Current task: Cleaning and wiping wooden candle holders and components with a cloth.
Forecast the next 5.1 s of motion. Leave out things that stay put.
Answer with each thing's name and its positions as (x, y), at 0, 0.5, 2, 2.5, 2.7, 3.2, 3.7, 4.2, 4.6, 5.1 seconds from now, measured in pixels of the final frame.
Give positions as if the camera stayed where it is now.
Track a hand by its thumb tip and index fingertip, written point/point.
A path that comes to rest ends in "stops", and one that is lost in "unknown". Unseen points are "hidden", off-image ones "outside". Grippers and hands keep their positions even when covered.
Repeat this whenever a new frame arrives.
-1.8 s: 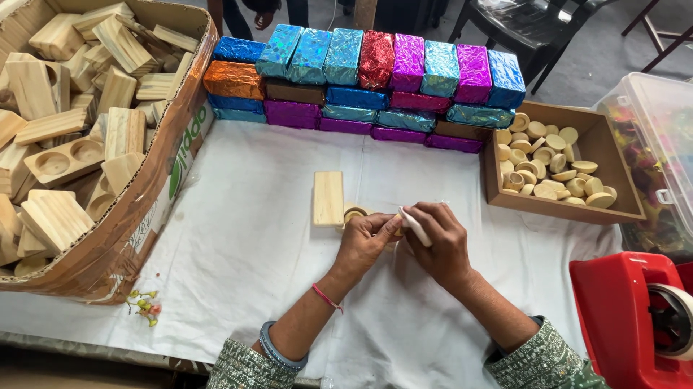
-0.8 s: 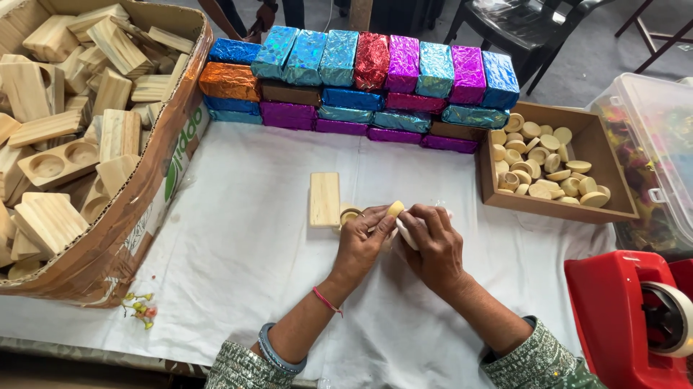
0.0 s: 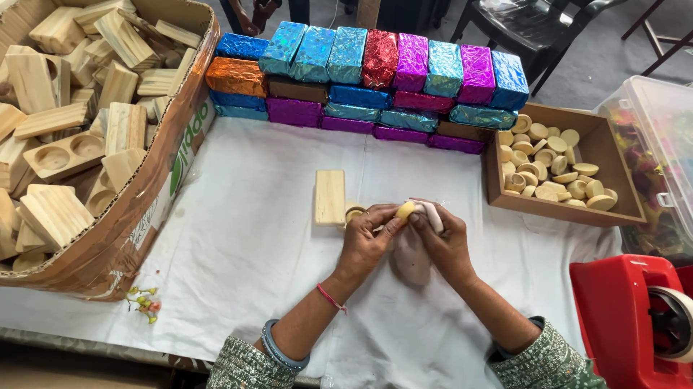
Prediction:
pale pink wiping cloth: (417, 244) (420, 233) (414, 240) (431, 232) (440, 227) (435, 228) (445, 226) (454, 205) stops
small round wooden candle cup: (405, 211) (405, 211) (399, 209) (386, 199) (386, 222) (385, 227) (381, 227) (381, 227) (381, 227) hidden
flat rectangular wooden lid: (330, 197) (330, 197) (330, 197) (330, 197) (330, 197) (330, 197) (331, 187) (327, 190) (350, 192) (373, 217)
two-hole wooden candle holder base: (360, 217) (360, 217) (360, 217) (360, 217) (360, 217) (360, 217) (360, 217) (355, 234) (365, 231) (377, 237)
left hand: (401, 220)/(407, 208) (399, 217)/(408, 207) (399, 220)/(397, 197) (393, 213)/(381, 183) (389, 235)/(381, 214) (388, 239)/(384, 216) (340, 184)/(331, 169) (352, 202)/(312, 177) (352, 209)/(334, 171) (368, 238)/(373, 200)
right hand: (412, 218)/(411, 203) (409, 220)/(411, 204) (410, 219)/(409, 202) (435, 200)/(431, 194) (448, 190)/(444, 189) (438, 192)/(437, 194) (446, 198)/(451, 180) (379, 255)/(394, 200) (387, 247)/(396, 194) (391, 245)/(400, 191)

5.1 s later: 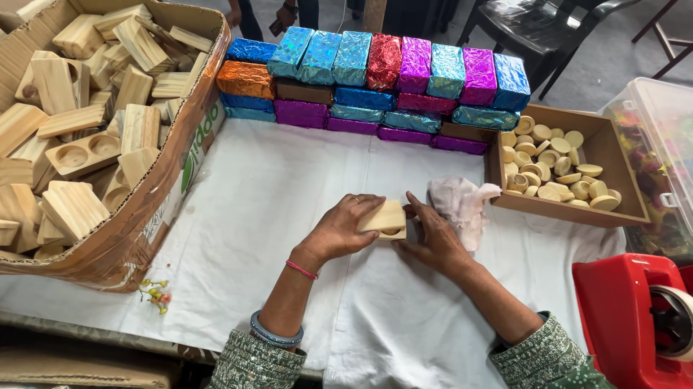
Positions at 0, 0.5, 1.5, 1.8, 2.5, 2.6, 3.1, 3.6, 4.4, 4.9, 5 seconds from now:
pale pink wiping cloth: (461, 206) (461, 206) (447, 205) (442, 208) (374, 216) (400, 214) (409, 218) (419, 225) (418, 224) (408, 237) (422, 232)
flat rectangular wooden lid: (381, 216) (379, 221) (381, 212) (381, 212) (365, 211) (376, 210) (377, 211) (385, 200) (392, 230) (378, 208) (387, 205)
two-hole wooden candle holder base: (386, 232) (379, 235) (352, 242) (326, 254) (306, 249) (316, 248) (325, 247) (342, 239) (354, 272) (320, 242) (332, 240)
left hand: (376, 237)/(381, 199) (371, 245)/(370, 207) (359, 240)/(357, 201) (360, 239)/(357, 202) (358, 235)/(355, 200) (359, 237)/(356, 201) (358, 236)/(356, 200) (372, 195)/(353, 173) (384, 204)/(378, 185) (364, 191)/(352, 175) (374, 197)/(370, 183)
right hand: (399, 245)/(408, 191) (395, 246)/(402, 207) (441, 208)/(452, 183) (443, 206)/(442, 180) (375, 222)/(373, 202) (399, 214)/(400, 198) (391, 237)/(399, 192) (393, 231)/(410, 195) (409, 221)/(401, 201) (386, 238)/(404, 202) (397, 228)/(419, 194)

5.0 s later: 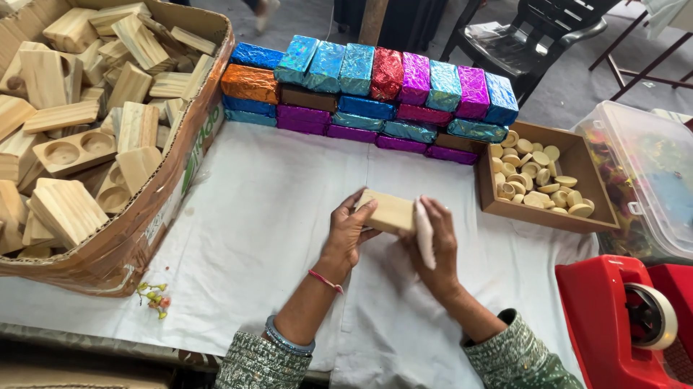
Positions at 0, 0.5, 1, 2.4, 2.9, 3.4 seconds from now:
pale pink wiping cloth: (424, 233) (408, 233) (446, 223) (423, 251) (431, 238) (408, 260)
flat rectangular wooden lid: (387, 210) (393, 204) (406, 224) hidden (403, 226) (377, 214)
two-hole wooden candle holder base: (384, 226) (390, 228) (410, 239) hidden (396, 239) (369, 205)
left hand: (374, 202)/(367, 189) (387, 215)/(387, 199) (399, 232)/(402, 214) (404, 253)/(405, 231) (416, 245)/(407, 222) (379, 212)/(365, 195)
right hand: (399, 231)/(420, 198) (399, 237)/(405, 208) (440, 213)/(440, 193) (412, 240)/(418, 215) (431, 231)/(415, 209) (405, 231)/(401, 215)

